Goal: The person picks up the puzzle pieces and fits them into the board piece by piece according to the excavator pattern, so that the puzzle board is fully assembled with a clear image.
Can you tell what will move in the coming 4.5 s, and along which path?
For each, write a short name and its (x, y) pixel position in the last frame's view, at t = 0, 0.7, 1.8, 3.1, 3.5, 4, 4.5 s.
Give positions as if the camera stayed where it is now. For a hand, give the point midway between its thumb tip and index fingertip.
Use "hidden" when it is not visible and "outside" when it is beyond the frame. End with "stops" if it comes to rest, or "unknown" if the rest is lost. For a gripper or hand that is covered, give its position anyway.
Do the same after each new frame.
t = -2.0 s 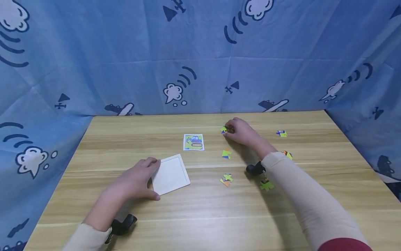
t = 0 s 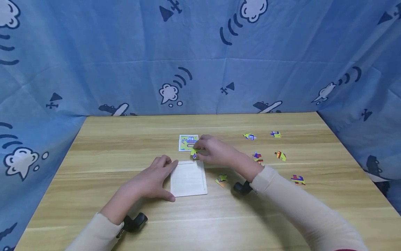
green corner puzzle piece with excavator arm: (194, 153) (179, 170) stops
right hand: (202, 153) (188, 170) (185, 172) (192, 166) (215, 154) (245, 140) (255, 138)

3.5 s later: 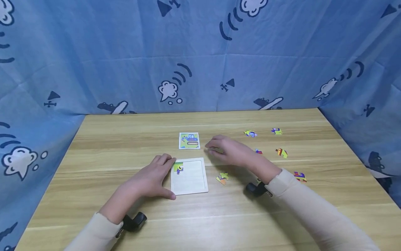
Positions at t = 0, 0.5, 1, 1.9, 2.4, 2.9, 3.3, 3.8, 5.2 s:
puzzle piece with blue cab window: (250, 133) (250, 133) (251, 133) (250, 133) (237, 134) (209, 148) (194, 160) (187, 166) (188, 166)
right hand: (215, 151) (245, 137) (256, 135) (257, 134) (245, 136) (218, 150) (203, 161) (195, 167) (202, 162)

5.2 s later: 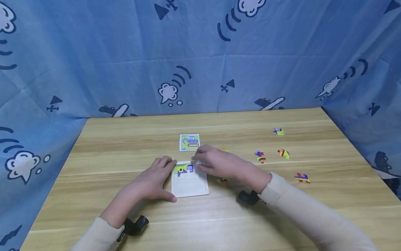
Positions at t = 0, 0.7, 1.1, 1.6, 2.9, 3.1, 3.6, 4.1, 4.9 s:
green and purple corner puzzle piece: (279, 131) (279, 131) (278, 131) (280, 130) (245, 138) (233, 144) (207, 163) (198, 168) (197, 169)
right hand: (202, 164) (259, 136) (280, 132) (287, 132) (252, 139) (241, 145) (215, 163) (206, 168) (205, 169)

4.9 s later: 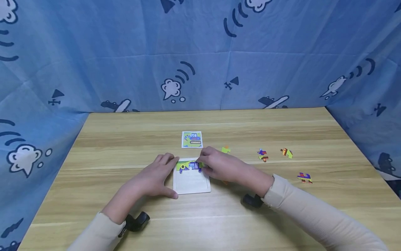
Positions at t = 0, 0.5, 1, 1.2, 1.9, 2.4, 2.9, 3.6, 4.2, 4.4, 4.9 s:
green and orange puzzle piece: (225, 178) (225, 178) (225, 178) (225, 178) (225, 178) (225, 178) (226, 178) (227, 175) (227, 174) (227, 172) (224, 170)
right hand: (207, 166) (206, 167) (207, 167) (207, 167) (208, 167) (224, 172) (234, 177) (236, 177) (234, 177) (233, 175) (232, 172)

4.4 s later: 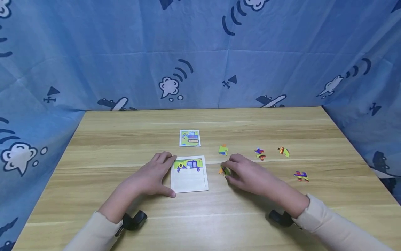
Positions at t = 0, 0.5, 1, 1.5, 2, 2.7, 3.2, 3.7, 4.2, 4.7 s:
green and orange puzzle piece: (224, 171) (222, 168) (203, 168) (184, 171) (180, 173) stops
right hand: (231, 174) (230, 171) (212, 169) (192, 173) (187, 174) (186, 175) (186, 176) (188, 175) (207, 168) (249, 154)

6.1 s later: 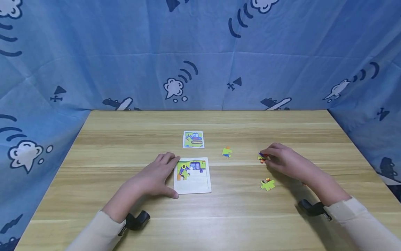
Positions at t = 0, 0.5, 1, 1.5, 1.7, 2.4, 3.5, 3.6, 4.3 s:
blue, red and yellow puzzle piece: (263, 158) (250, 157) (230, 159) (210, 165) (204, 168) (193, 175) stops
right hand: (269, 159) (259, 158) (239, 161) (219, 167) (212, 169) (201, 175) (200, 177) stops

